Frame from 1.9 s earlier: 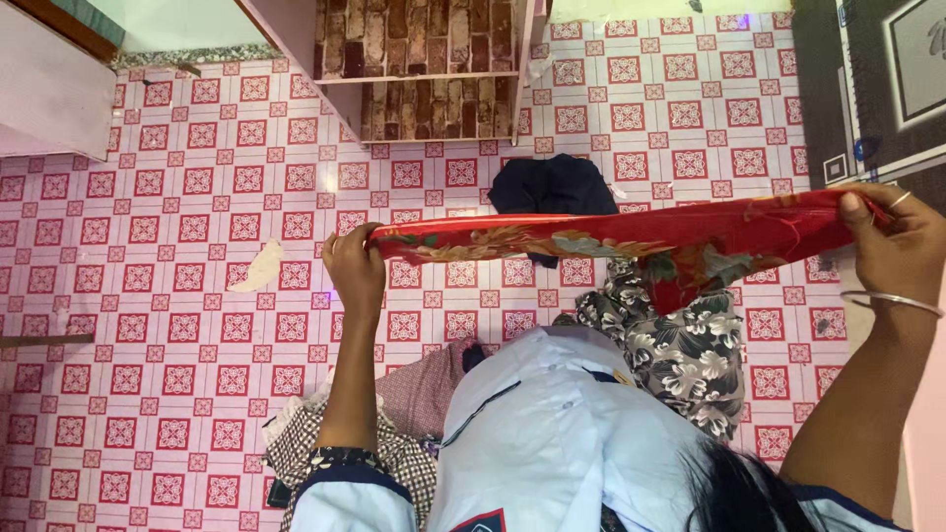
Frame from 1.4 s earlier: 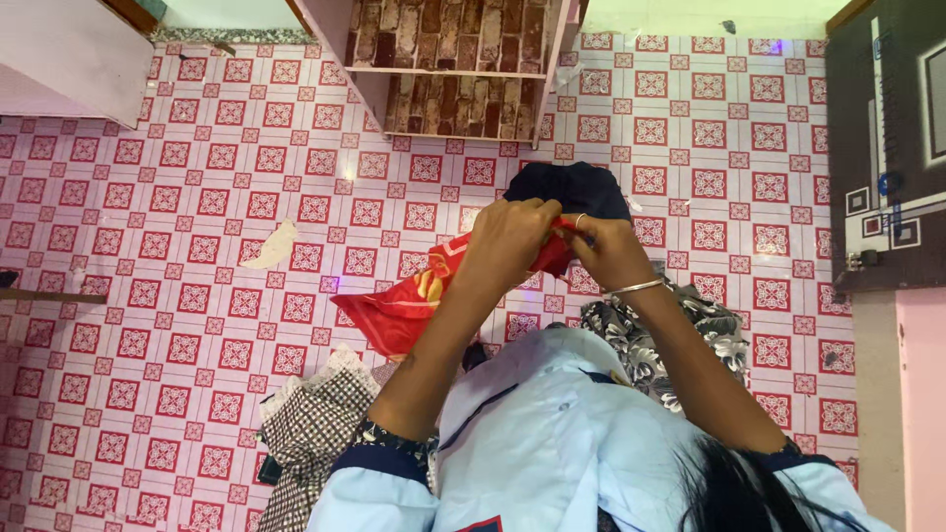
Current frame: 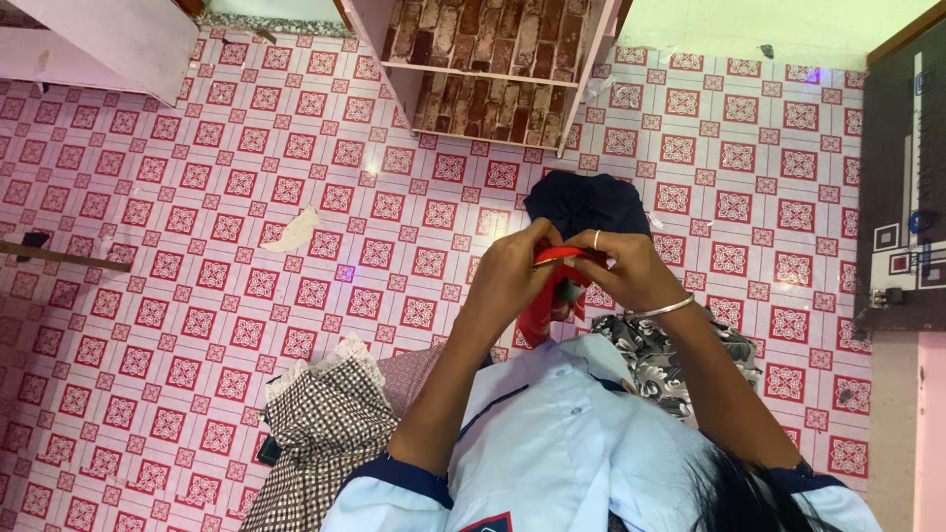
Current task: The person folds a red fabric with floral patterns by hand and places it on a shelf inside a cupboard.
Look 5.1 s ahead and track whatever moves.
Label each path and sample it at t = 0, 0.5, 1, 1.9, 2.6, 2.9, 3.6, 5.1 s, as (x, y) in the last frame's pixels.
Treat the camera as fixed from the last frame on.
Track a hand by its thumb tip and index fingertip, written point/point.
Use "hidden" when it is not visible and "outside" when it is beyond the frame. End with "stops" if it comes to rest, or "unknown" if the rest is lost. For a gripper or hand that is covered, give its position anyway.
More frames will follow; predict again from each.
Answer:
red floral fabric: (556, 291) (570, 287) (606, 257) (595, 278) (584, 224) (589, 212) (595, 213) (548, 242)
left hand: (560, 258)/(555, 241) (540, 272)/(544, 247) (434, 253)/(446, 236) (348, 251)/(360, 249) (562, 232)/(573, 226) (569, 237)/(582, 246) (566, 228)/(576, 213) (468, 204)/(480, 206)
right hand: (577, 266)/(566, 247) (603, 260)/(586, 240) (763, 197)/(765, 200) (852, 265)/(837, 272) (572, 237)/(576, 233) (578, 241)/(580, 235) (581, 264)/(583, 230) (628, 218)/(651, 197)

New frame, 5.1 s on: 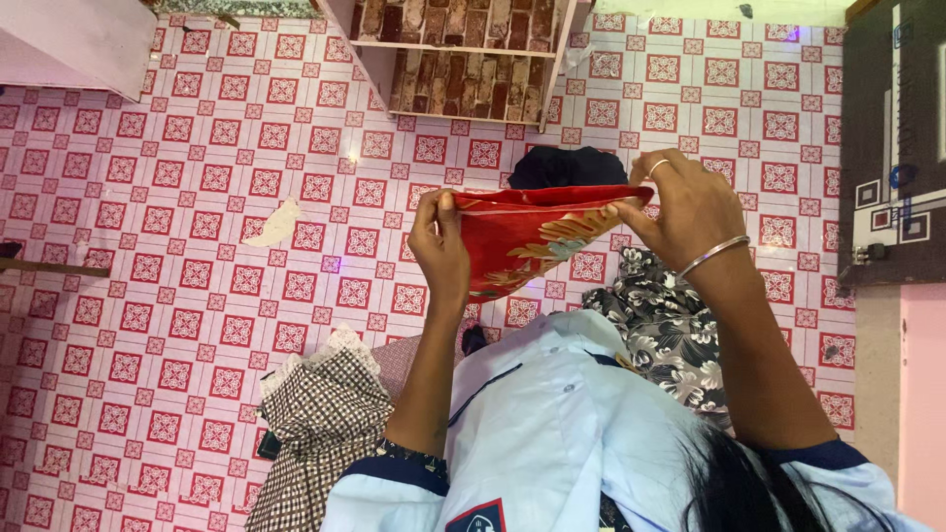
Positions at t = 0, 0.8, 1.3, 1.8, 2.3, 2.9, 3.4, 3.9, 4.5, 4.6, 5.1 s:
red floral fabric: (532, 233) (529, 235) (537, 235) (530, 233) (550, 236) (520, 242) (514, 233) (519, 229) (472, 209) (468, 210) (435, 209)
left hand: (447, 197)/(460, 198) (443, 199)/(455, 200) (448, 196)/(463, 196) (479, 186)/(439, 158) (557, 179)/(559, 166) (539, 192)/(538, 172) (515, 161)/(511, 157) (496, 154)/(486, 155) (394, 109)/(388, 123) (362, 106)/(363, 121) (228, 112)/(245, 138)
right hand: (614, 206)/(638, 182) (641, 207)/(652, 206) (606, 199)/(614, 193) (580, 196)/(587, 186) (576, 198)/(569, 186) (554, 201)/(545, 168) (537, 217)/(531, 207) (544, 225)/(538, 202) (560, 229)/(555, 217) (568, 229)/(564, 221) (602, 227)/(598, 219)

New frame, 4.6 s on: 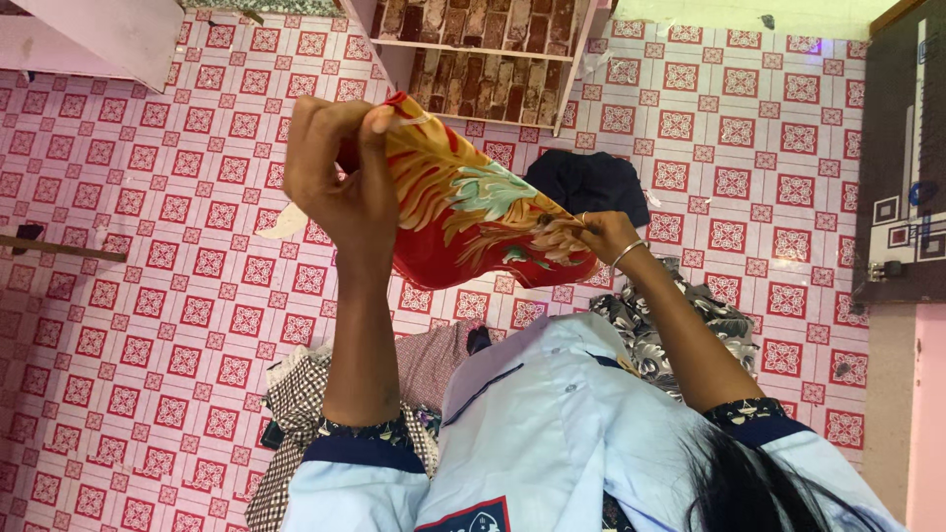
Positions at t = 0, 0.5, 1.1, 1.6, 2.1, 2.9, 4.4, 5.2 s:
red floral fabric: (476, 210) (444, 209) (433, 233) (503, 223) (494, 263) (509, 273) (572, 263) (641, 226)
left hand: (377, 104)/(377, 118) (246, 107)/(261, 134) (144, 177)/(172, 196) (305, 225)/(322, 230) (224, 249)/(244, 265) (558, 225)/(533, 207) (511, 248)/(505, 240) (528, 262)/(522, 237)
right hand: (574, 232)/(570, 224) (609, 230)/(604, 222) (681, 231)/(683, 227) (651, 186)/(649, 181) (731, 214)/(769, 212) (539, 232)/(531, 215) (568, 223)/(551, 209) (672, 190)/(661, 165)

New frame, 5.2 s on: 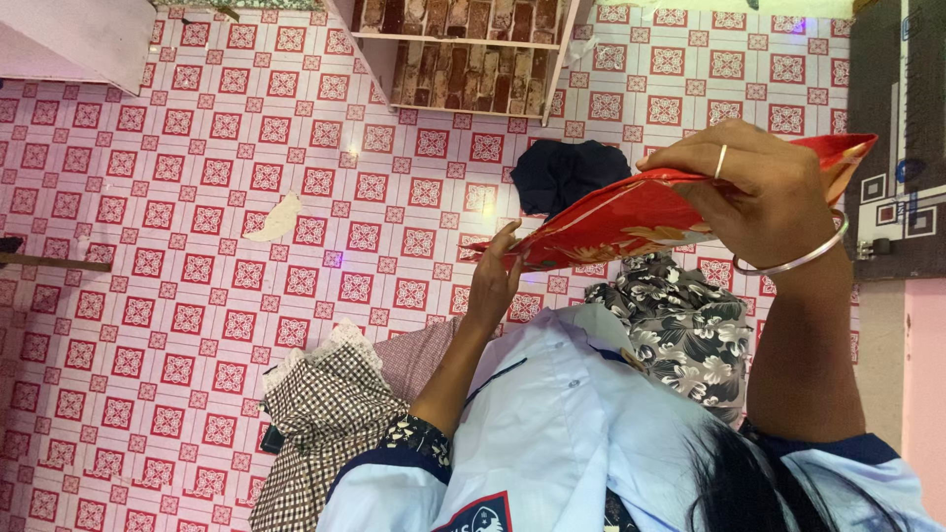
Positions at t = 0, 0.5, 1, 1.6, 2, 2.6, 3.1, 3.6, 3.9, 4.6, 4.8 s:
red floral fabric: (636, 219) (634, 220) (632, 220) (626, 207) (434, 260) (547, 232) (601, 218) (600, 204) (586, 207) (469, 183) (520, 201)
left hand: (522, 255)/(516, 230) (523, 256)/(516, 236) (524, 260)/(521, 243) (480, 253)/(483, 250) (519, 244)/(524, 227) (486, 209)/(476, 201) (432, 247)/(422, 238) (332, 252)/(335, 245) (300, 245)/(308, 239) (427, 181)/(461, 167) (466, 178)/(498, 177)
right hand: (667, 182)/(655, 157) (653, 182)/(633, 160) (664, 181)/(645, 154) (740, 126)/(736, 112) (595, 231)/(595, 179) (612, 224)/(623, 218) (763, 176)/(786, 179) (795, 173)/(823, 168) (752, 164)/(770, 153) (583, 267)/(586, 235) (611, 202)/(603, 189)

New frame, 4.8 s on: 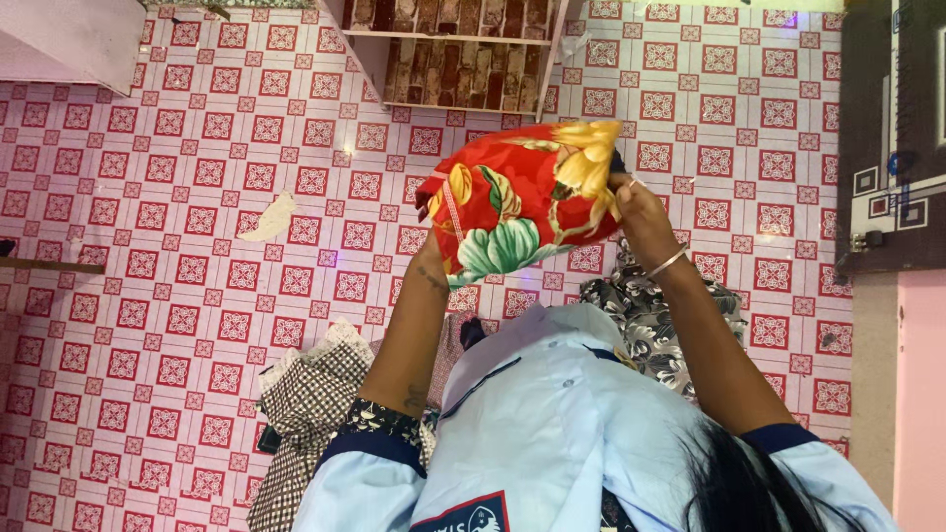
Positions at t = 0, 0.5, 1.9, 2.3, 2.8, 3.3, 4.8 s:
red floral fabric: (520, 199) (545, 233) (565, 243) (561, 248) (562, 247) (566, 242) (494, 237)
left hand: (466, 178)/(498, 176) (461, 200)/(472, 208) (545, 235)/(535, 211) (548, 235)/(541, 216) (536, 257)/(510, 228) (504, 254)/(505, 234) (501, 203)/(512, 182)
right hand: (611, 199)/(603, 186) (634, 186)/(646, 173) (564, 221)/(553, 205) (565, 240)/(556, 219) (572, 236)/(553, 218) (590, 244)/(573, 218) (537, 228)/(535, 215)

